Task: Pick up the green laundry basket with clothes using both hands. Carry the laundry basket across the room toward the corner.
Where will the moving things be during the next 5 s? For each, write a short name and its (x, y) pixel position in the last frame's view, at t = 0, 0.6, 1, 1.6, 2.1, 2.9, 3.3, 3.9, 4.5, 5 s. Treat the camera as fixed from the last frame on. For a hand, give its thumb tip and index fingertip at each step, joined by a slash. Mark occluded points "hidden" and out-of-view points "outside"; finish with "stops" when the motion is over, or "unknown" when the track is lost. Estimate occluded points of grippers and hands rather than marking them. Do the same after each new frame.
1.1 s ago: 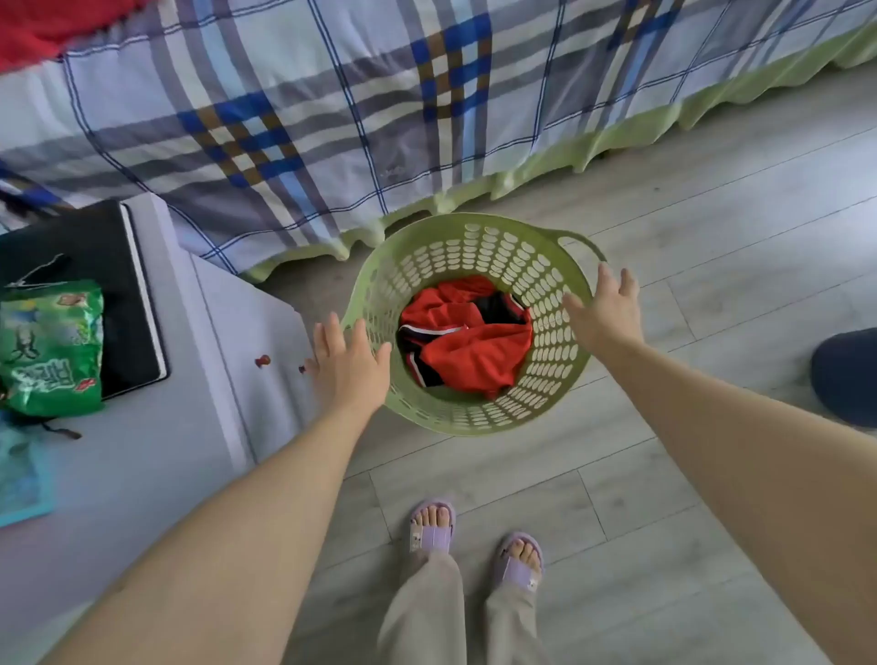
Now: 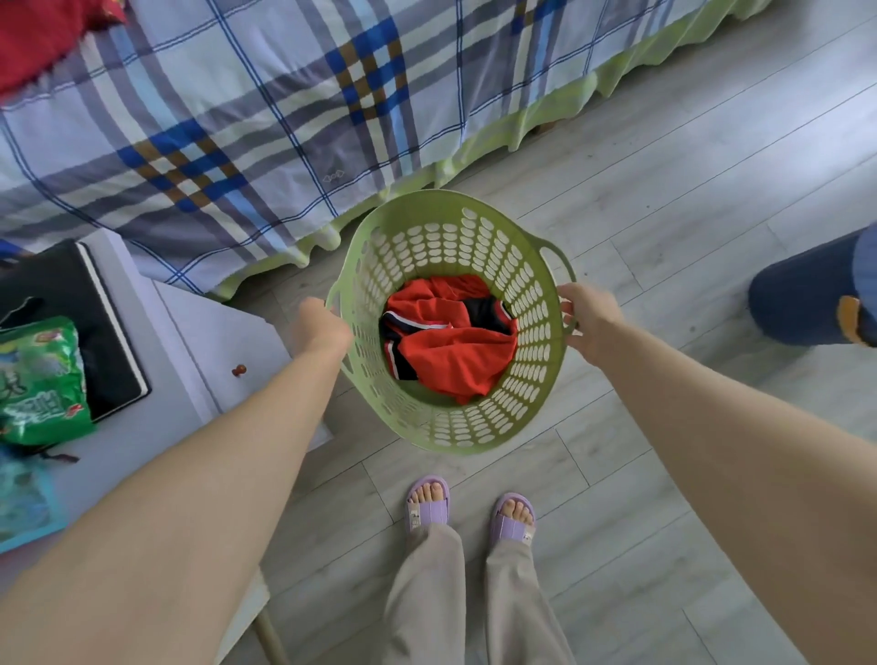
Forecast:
green laundry basket with red clothes: (451, 322) (612, 368) outside outside outside outside outside outside outside outside
left hand: (328, 323)/(336, 320) (445, 273)/(461, 278) (700, 331)/(750, 346) outside outside outside outside outside outside outside
right hand: (554, 295)/(551, 303) (774, 411)/(752, 409) outside outside unknown

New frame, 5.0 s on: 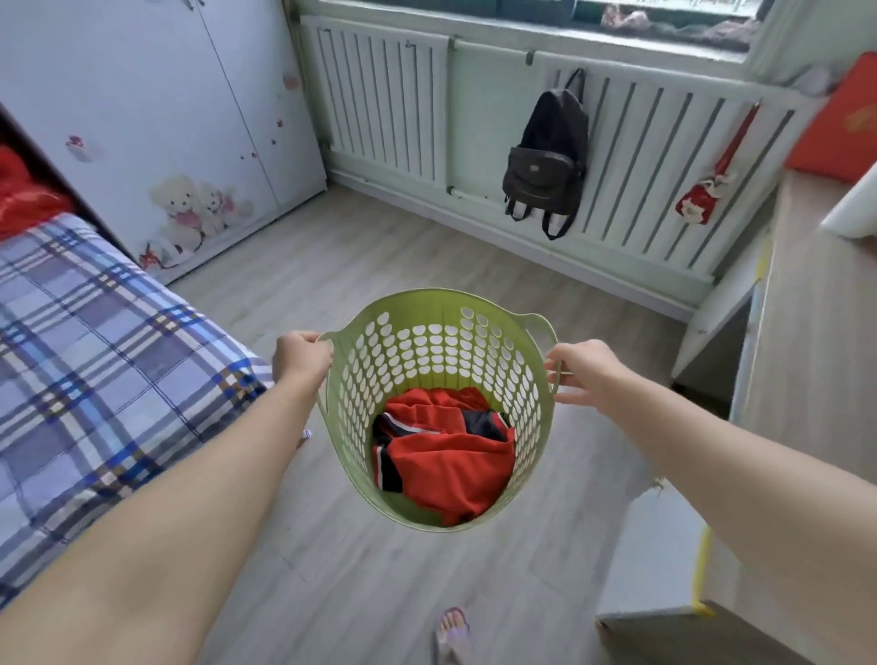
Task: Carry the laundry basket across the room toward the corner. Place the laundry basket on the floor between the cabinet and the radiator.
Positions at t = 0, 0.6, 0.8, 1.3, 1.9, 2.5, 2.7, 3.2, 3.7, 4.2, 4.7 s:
green laundry basket with red clothes: (440, 409) (436, 244) (437, 206) (407, 151) (377, 104) (350, 70) (339, 72) (319, 75) (313, 97) (321, 142) (322, 144)
left hand: (322, 348)/(331, 340) (346, 208)/(343, 205) (352, 177)/(349, 174) (337, 134)/(335, 135) (314, 92)/(309, 94) (295, 68)/(301, 60) (287, 70)/(282, 72) (274, 80)/(277, 71) (279, 108)/(279, 98) (295, 152)/(296, 147) (297, 155)/(299, 151)
right hand: (549, 362)/(545, 361) (513, 200)/(510, 201) (504, 166)/(500, 166) (457, 114)/(455, 112) (418, 72)/(416, 70) (382, 49)/(380, 46) (372, 51)/(370, 48) (349, 61)/(348, 62) (338, 90)/(338, 87) (345, 135)/(345, 132) (344, 136)/(343, 133)

